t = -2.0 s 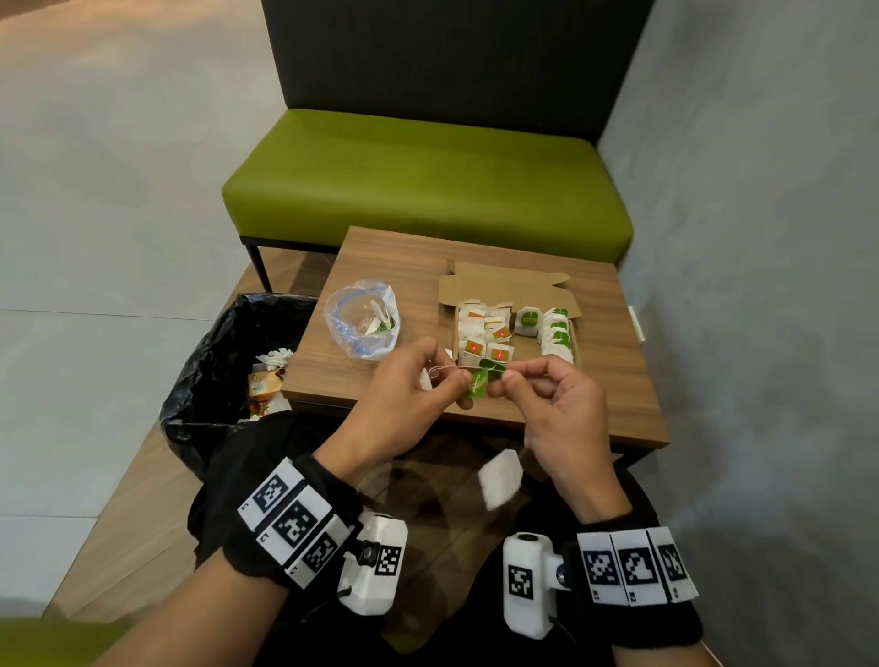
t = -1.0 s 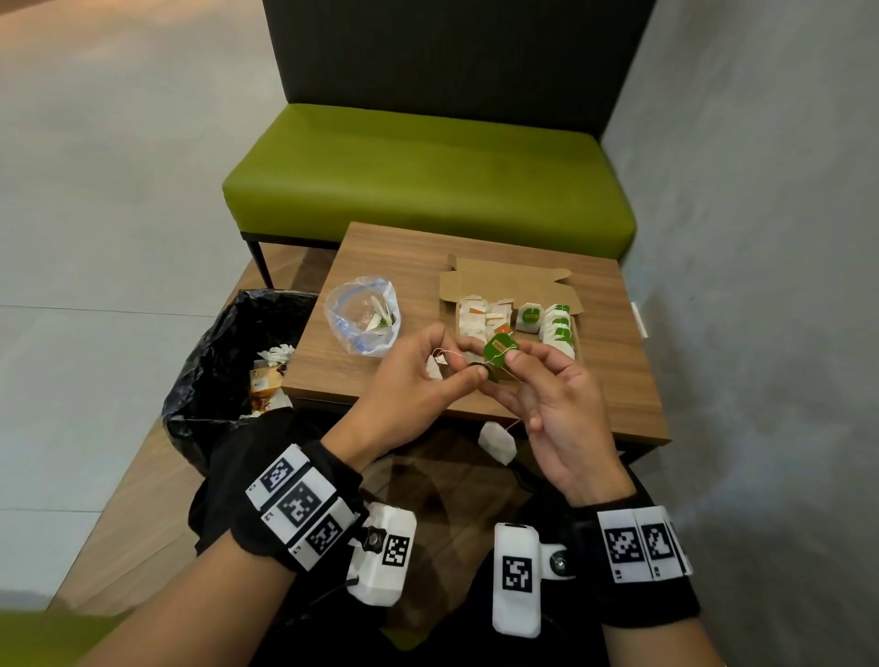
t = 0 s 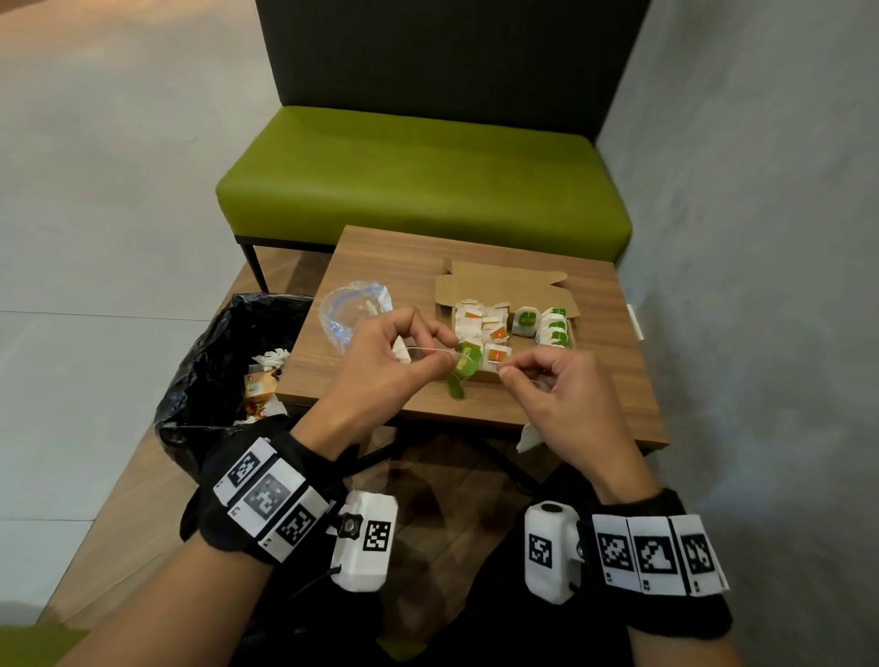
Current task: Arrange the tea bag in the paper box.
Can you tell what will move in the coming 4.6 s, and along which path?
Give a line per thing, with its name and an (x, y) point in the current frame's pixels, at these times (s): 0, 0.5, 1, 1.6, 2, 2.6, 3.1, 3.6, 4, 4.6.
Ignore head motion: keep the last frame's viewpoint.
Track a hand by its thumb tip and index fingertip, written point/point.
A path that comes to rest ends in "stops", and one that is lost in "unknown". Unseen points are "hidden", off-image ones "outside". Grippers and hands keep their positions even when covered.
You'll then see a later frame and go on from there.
white tea bag with green tag: (401, 349) (353, 333) (367, 319) (380, 317) (404, 330) (401, 347) (417, 358) (413, 404) (400, 361) (427, 346)
white tea bag with green tag: (529, 439) (563, 463) (454, 394) (431, 347) stops
left hand: (450, 357)/(431, 359) (410, 318)/(386, 325) (409, 307)/(398, 314) (379, 310)/(398, 306) (403, 329)/(410, 314) (407, 342)/(404, 329) (423, 348)/(417, 333) (428, 404)/(426, 389) (406, 357)/(407, 366) (424, 333)/(433, 350)
right hand: (500, 367)/(495, 361) (523, 385)/(518, 387) (453, 324)/(444, 325) (432, 308)/(427, 295) (440, 351)/(428, 326) (438, 346)/(431, 341) (417, 383)/(402, 342) (442, 336)/(445, 339) (437, 375)/(441, 381) (439, 405)/(434, 395)

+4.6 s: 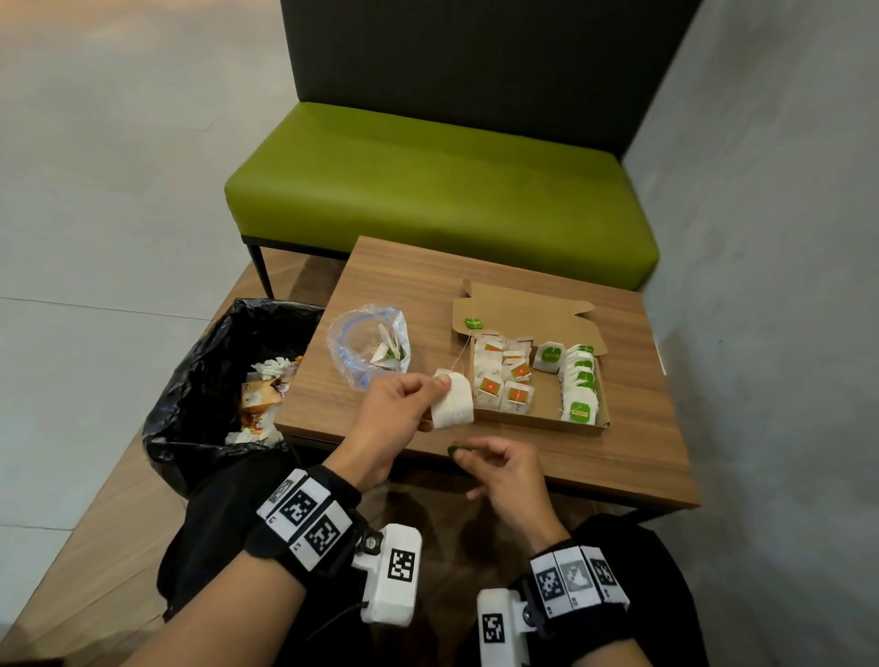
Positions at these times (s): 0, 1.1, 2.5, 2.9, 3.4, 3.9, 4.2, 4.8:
white tea bag with green tag: (452, 399) (461, 439) (545, 375) (547, 360) stops
white tea bag with green tag: (448, 378) (448, 378) (448, 378) (448, 378) (451, 378) (453, 343) (449, 364) (438, 457)
left hand: (445, 376)/(455, 396) (454, 410)/(469, 431) (506, 432)/(508, 401) (499, 426)/(505, 406) (435, 385)/(446, 362) (446, 344)/(449, 352) (438, 360)/(455, 360) (435, 435)/(441, 452)
right hand: (456, 455)/(451, 445) (474, 426)/(467, 414) (558, 360)/(554, 355) (558, 347)/(561, 340) (561, 352)/(565, 338) (506, 379)/(506, 361) (457, 412)/(475, 347) (481, 388)/(481, 399)

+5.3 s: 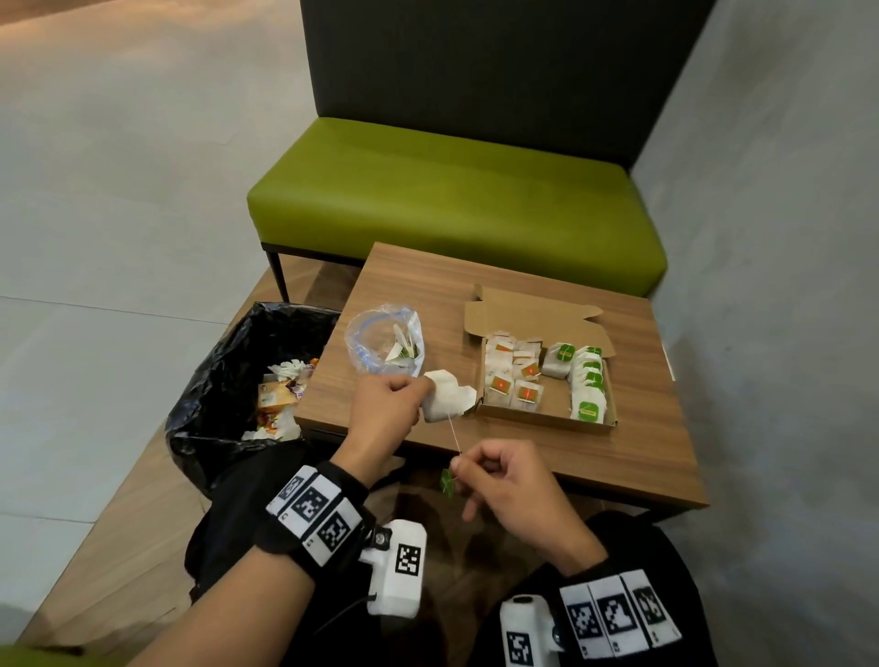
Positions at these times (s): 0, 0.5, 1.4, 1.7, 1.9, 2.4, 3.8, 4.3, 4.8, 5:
white tea bag with green tag: (441, 395) (460, 420) (465, 456) (458, 450) (465, 450) (479, 427) (559, 369) stops
white tea bag with green tag: (464, 399) (464, 399) (464, 399) (464, 399) (464, 399) (464, 399) (460, 397) (455, 381) (460, 382) (447, 377)
left hand: (426, 386)/(432, 403) (454, 408)/(458, 422) (466, 437)/(464, 456) (458, 427)/(469, 443) (464, 430)/(477, 438) (486, 434)/(487, 425) (458, 403)/(454, 384) (455, 377)/(452, 384) (447, 376)/(454, 381) (434, 373)/(438, 386)
right hand: (450, 462)/(450, 475) (465, 459)/(459, 453) (473, 434)/(474, 421) (475, 443)/(472, 432) (477, 443)/(471, 430) (489, 426)/(489, 411) (570, 364)/(575, 351) (571, 372)/(577, 366) (439, 421)/(446, 395) (439, 444)/(433, 441)

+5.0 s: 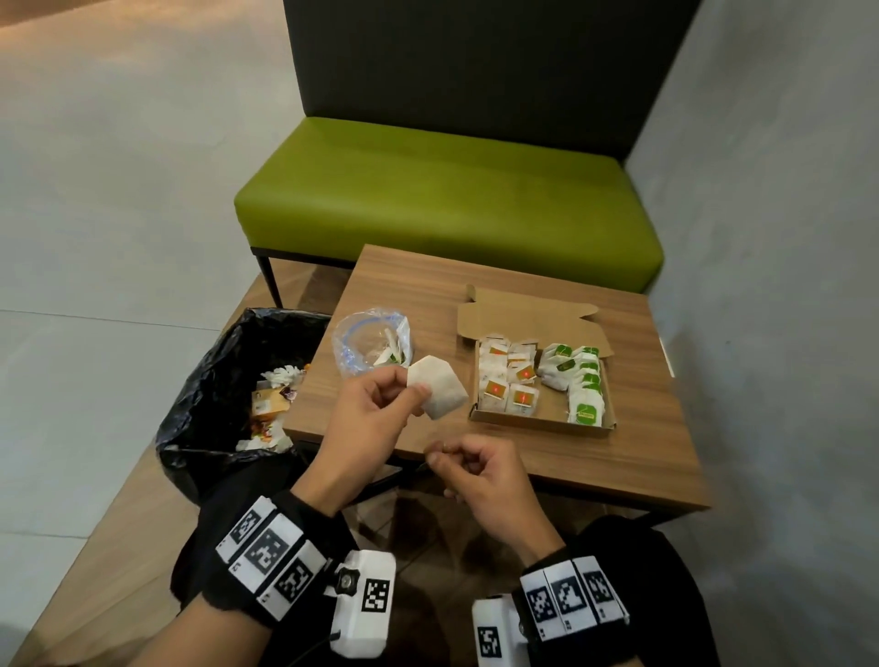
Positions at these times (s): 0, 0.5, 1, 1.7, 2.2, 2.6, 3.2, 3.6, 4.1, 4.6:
white tea bag with green tag: (437, 386) (462, 441) (470, 445) (473, 470) (474, 483) (478, 490) (467, 486) (473, 477) (494, 451) (560, 372)
left hand: (423, 383)/(427, 397) (449, 429)/(453, 440) (462, 434)/(465, 445) (465, 458)/(467, 467) (472, 465)/(470, 477) (474, 475)/(469, 489) (469, 458)/(469, 482) (473, 461)/(475, 475) (492, 447)/(499, 444) (507, 437)/(506, 394)
right hand: (431, 456)/(425, 453) (479, 430)/(467, 425) (474, 501)/(445, 468) (478, 448)/(454, 438) (482, 436)/(486, 413) (494, 426)/(484, 409) (477, 469)/(467, 458) (479, 463)/(470, 448) (497, 439)/(495, 429) (570, 367)/(566, 362)

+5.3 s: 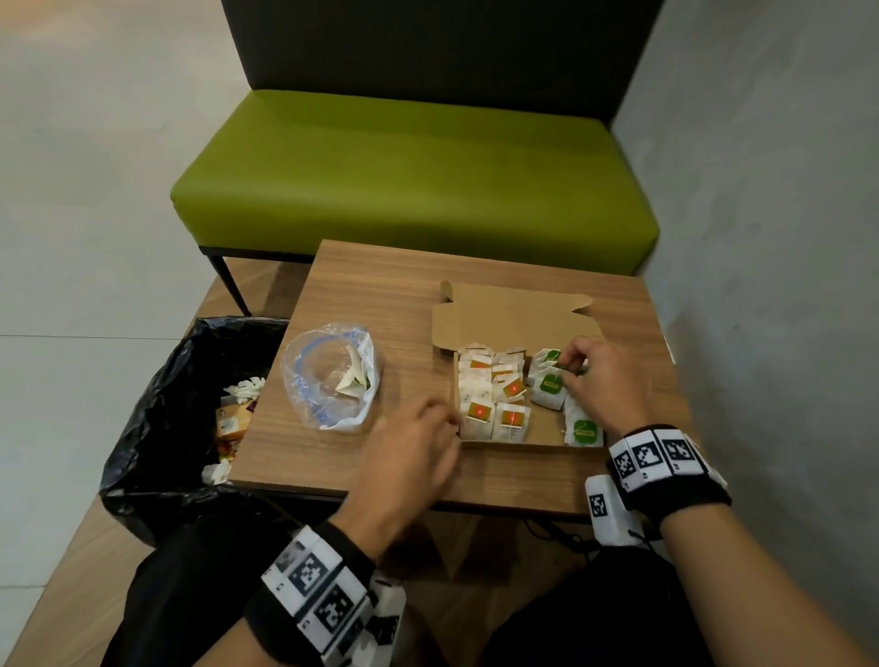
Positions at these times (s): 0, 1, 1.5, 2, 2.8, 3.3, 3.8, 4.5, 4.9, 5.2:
white tea bag with green tag: hidden (349, 408) (345, 411) (353, 398) (385, 440) (404, 450) (399, 426) (457, 441) (464, 448) (447, 438)
white tea bag with green tag: hidden hidden hidden hidden (375, 454) (387, 475) stops
clear plastic bag: (331, 377) (353, 413) (349, 418) (346, 420) (352, 363) stops
left hand: (461, 437)/(468, 414) (319, 400)/(311, 412) (318, 405)/(315, 415) (306, 391)/(298, 401) (353, 410)/(346, 431) (410, 459)/(410, 431) (383, 417)/(388, 424) (443, 440)/(448, 434) (463, 443)/(473, 439) (441, 439)/(450, 445)
right hand: (559, 373)/(559, 365) (355, 414)/(360, 376) (348, 425)/(363, 392) (347, 412)/(348, 417) (397, 462)/(409, 438) (444, 461)/(448, 414) (427, 433)/(432, 388) (465, 448)/(464, 449) (437, 537)/(440, 481) (433, 561)/(425, 546)

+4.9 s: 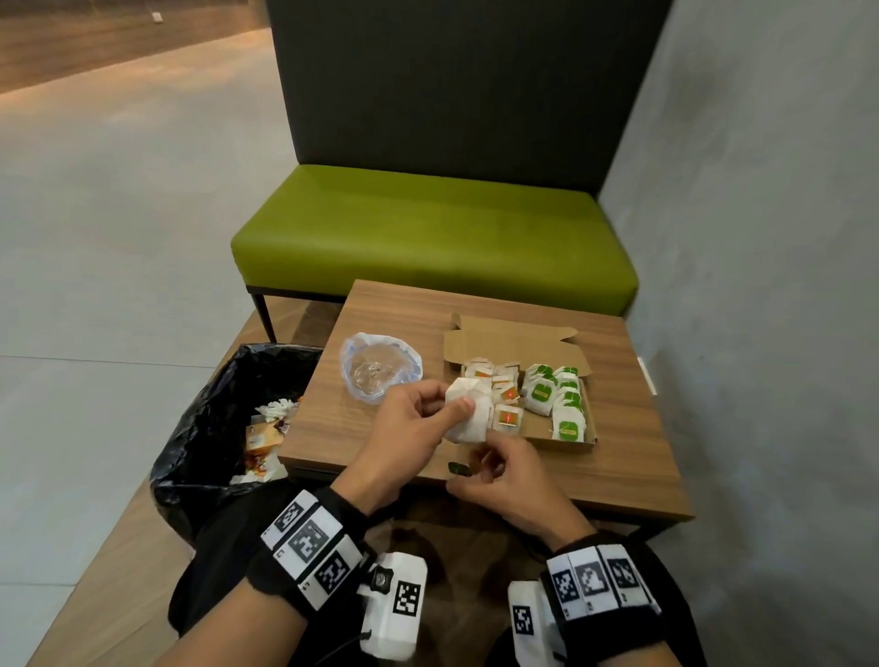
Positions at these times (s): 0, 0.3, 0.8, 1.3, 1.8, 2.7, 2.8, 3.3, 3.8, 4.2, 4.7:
white tea bag with green tag: (468, 410) (456, 400) (443, 426) (446, 443) (454, 474) (459, 438) (466, 440) (479, 453) (521, 402) (539, 405) (539, 400)
left hand: (468, 400)/(475, 401) (452, 393)/(459, 399) (443, 422)/(449, 422) (443, 442)/(452, 438) (455, 464)/(465, 452) (432, 427)/(444, 410) (443, 429)/(461, 425) (482, 442)/(489, 437) (500, 429)/(494, 400) (494, 446)/(496, 417) (490, 443)/(493, 421)
right hand: (447, 479)/(450, 440) (444, 499)/(437, 489) (428, 493)/(448, 473) (447, 483)/(439, 445) (463, 432)/(459, 418) (464, 427)/(460, 426) (467, 423)/(468, 419) (487, 440)/(487, 431) (526, 397)/(523, 391) (539, 399)/(537, 395) (541, 389)/(548, 380)

